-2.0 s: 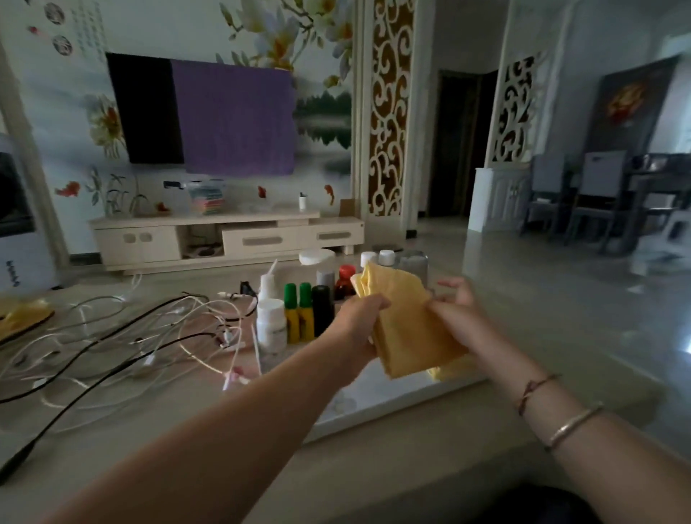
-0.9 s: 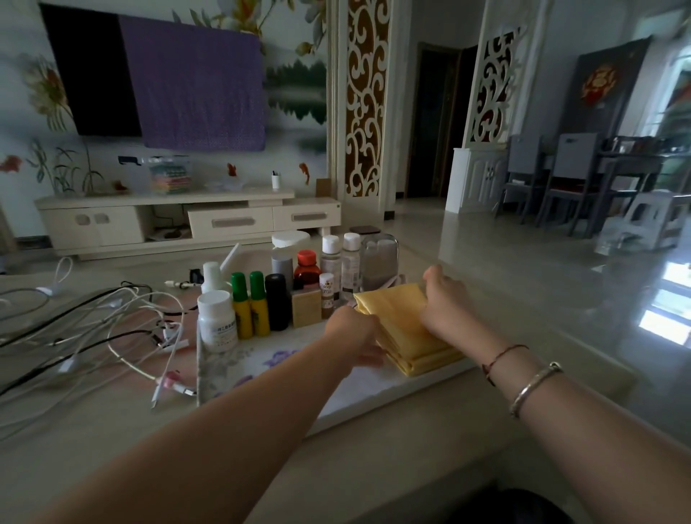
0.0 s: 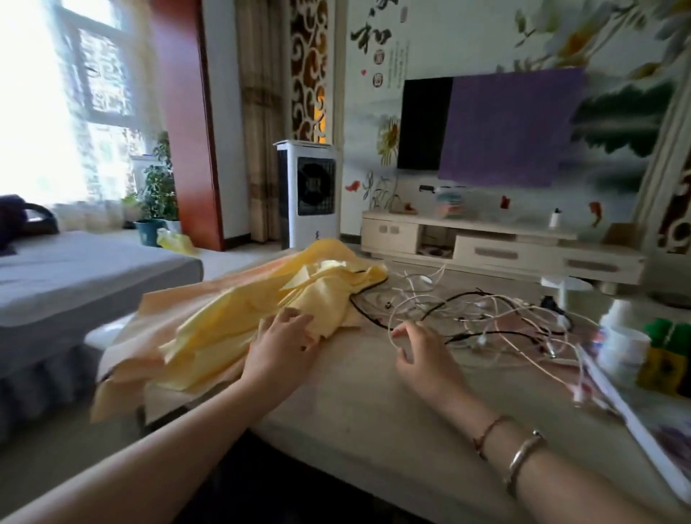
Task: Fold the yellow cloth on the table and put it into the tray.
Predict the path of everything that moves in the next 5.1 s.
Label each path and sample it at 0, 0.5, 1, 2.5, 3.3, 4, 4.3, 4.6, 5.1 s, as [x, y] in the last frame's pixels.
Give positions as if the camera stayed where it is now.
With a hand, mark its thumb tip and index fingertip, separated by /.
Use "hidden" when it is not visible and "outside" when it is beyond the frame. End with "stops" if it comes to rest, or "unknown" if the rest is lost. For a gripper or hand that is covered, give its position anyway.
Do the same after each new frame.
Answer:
yellow satin cloth: [292, 300] [293, 310] [330, 351] [429, 354] [440, 366] [416, 429] [395, 413] [395, 421] [402, 431]
left hand: [315, 338]/[314, 314] [315, 331]/[318, 317] [356, 334]/[363, 322] [438, 388]/[411, 362] [400, 382]/[397, 345] [336, 421]/[332, 413] [319, 358]/[326, 341] [349, 388]/[351, 353] [320, 351]/[330, 363]
right hand: [400, 349]/[391, 334] [372, 339]/[368, 333] [396, 318]/[380, 321] [461, 376]/[455, 380] [521, 384]/[512, 386] [502, 421]/[496, 416] [476, 392]/[479, 365] [457, 360]/[449, 348] [462, 390]/[466, 417]

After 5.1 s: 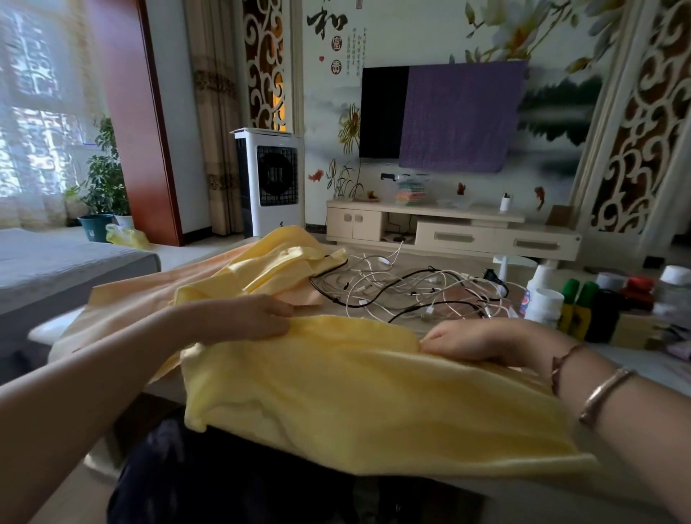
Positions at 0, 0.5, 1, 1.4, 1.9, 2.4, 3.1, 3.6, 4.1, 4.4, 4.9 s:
yellow satin cloth: [367, 398] [369, 413] [372, 417] [374, 356] [406, 348] [399, 347] [401, 345] [409, 347] [373, 348] [369, 350] [361, 355]
left hand: [285, 326]/[295, 337] [286, 333]/[287, 330] [280, 325]/[288, 323] [302, 299]/[305, 305] [293, 302]/[274, 299] [262, 376]/[261, 373] [277, 353]/[257, 346] [300, 331]/[302, 317] [432, 338]/[416, 318] [434, 356]/[413, 322] [435, 356]/[416, 324]
right hand: [416, 351]/[420, 374] [419, 341]/[422, 342] [415, 347]/[420, 338] [444, 280]/[435, 275] [334, 330]/[332, 317] [328, 336]/[328, 324] [327, 335]/[327, 320] [345, 320]/[341, 307] [509, 358]/[500, 352] [497, 337]/[477, 305] [512, 386]/[501, 349]

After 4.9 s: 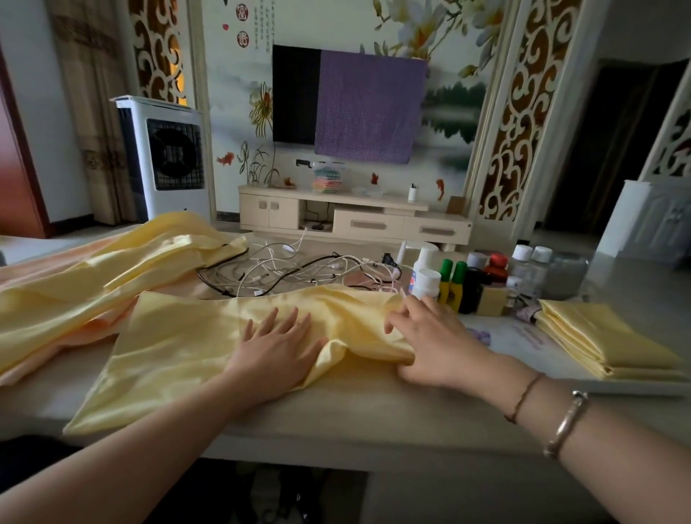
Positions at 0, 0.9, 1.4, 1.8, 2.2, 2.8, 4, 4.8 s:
yellow satin cloth: [248, 348] [247, 341] [273, 321] [250, 366] [244, 363] [235, 351] [275, 342] [265, 363]
left hand: [325, 340]/[310, 309] [342, 371]/[339, 337] [202, 348]/[229, 348] [155, 356]/[155, 365] [154, 357]/[145, 356] [157, 325]/[166, 302] [292, 343]/[308, 320] [281, 299]/[286, 328]
right hand: [393, 360]/[385, 326] [398, 351]/[376, 331] [359, 330]/[363, 339] [340, 360]/[360, 358] [337, 332]/[341, 331] [321, 307]/[322, 303] [350, 292]/[344, 295] [292, 304]/[296, 324]

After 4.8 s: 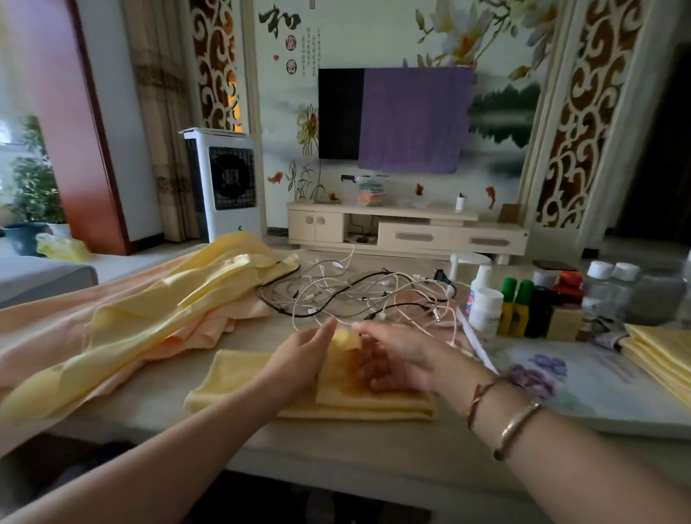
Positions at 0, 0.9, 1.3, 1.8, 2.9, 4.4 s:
yellow satin cloth: [322, 387] [303, 387] [304, 373] [375, 387] [401, 355] outside
left hand: [337, 322]/[341, 351] [263, 365]/[214, 331] [265, 325]/[256, 314] [377, 329]/[364, 326] [425, 386]/[415, 327] [628, 339]/[640, 338]
right hand: [348, 327]/[352, 348] [326, 387]/[326, 349] [323, 391]/[323, 350] [408, 313]/[403, 322] [398, 331]/[405, 317] [653, 343]/[637, 317]

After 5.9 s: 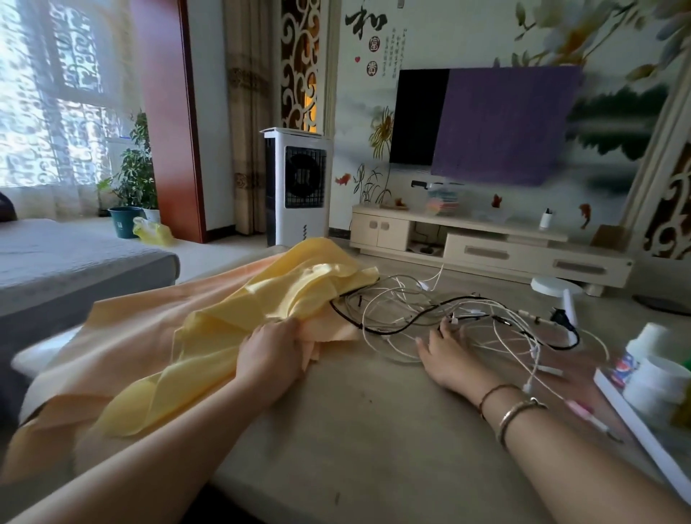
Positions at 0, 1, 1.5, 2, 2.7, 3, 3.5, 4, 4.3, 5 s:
yellow satin cloth: [259, 313] [349, 345] [412, 369] [425, 377] [457, 406] [470, 433] [470, 438] outside outside [457, 465]
left hand: [295, 334]/[303, 335] [406, 411]/[389, 343] [434, 403]/[454, 382] [374, 410]/[417, 383] [462, 393]/[463, 394] [516, 432]/[495, 426] [382, 356]/[382, 358] [378, 485]/[366, 466] [354, 399]/[354, 395] [369, 354]/[359, 360]
right hand: [417, 337]/[433, 328] [481, 335]/[476, 352] [496, 403]/[491, 379] [453, 435]/[446, 428] [592, 412]/[593, 405] [534, 523]/[529, 461] [596, 418]/[590, 430] [606, 521]/outside [532, 444]/[550, 458] [525, 381]/[543, 375]

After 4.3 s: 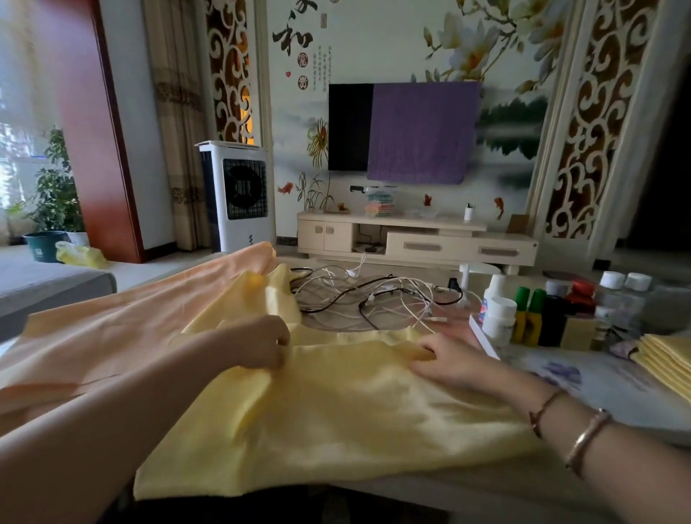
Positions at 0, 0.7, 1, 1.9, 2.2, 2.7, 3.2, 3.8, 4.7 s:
yellow satin cloth: [345, 411] [353, 391] [359, 391] [342, 376] [341, 367] [334, 381] [325, 379] [316, 381] [302, 380]
left hand: [278, 355]/[280, 354] [294, 324]/[286, 330] [300, 324]/[294, 328] [323, 440]/[326, 401] [277, 406]/[311, 390] [262, 357]/[253, 358] [258, 355]/[261, 342] [390, 390]/[376, 358] [309, 317]/[305, 343]
right hand: [409, 364]/[420, 371] [414, 328]/[424, 321] [437, 326]/[430, 318] [405, 431]/[389, 399] [453, 397]/[420, 389] [423, 352]/[424, 355] [406, 349]/[409, 346] [414, 360]/[428, 360] [340, 315]/[336, 335]

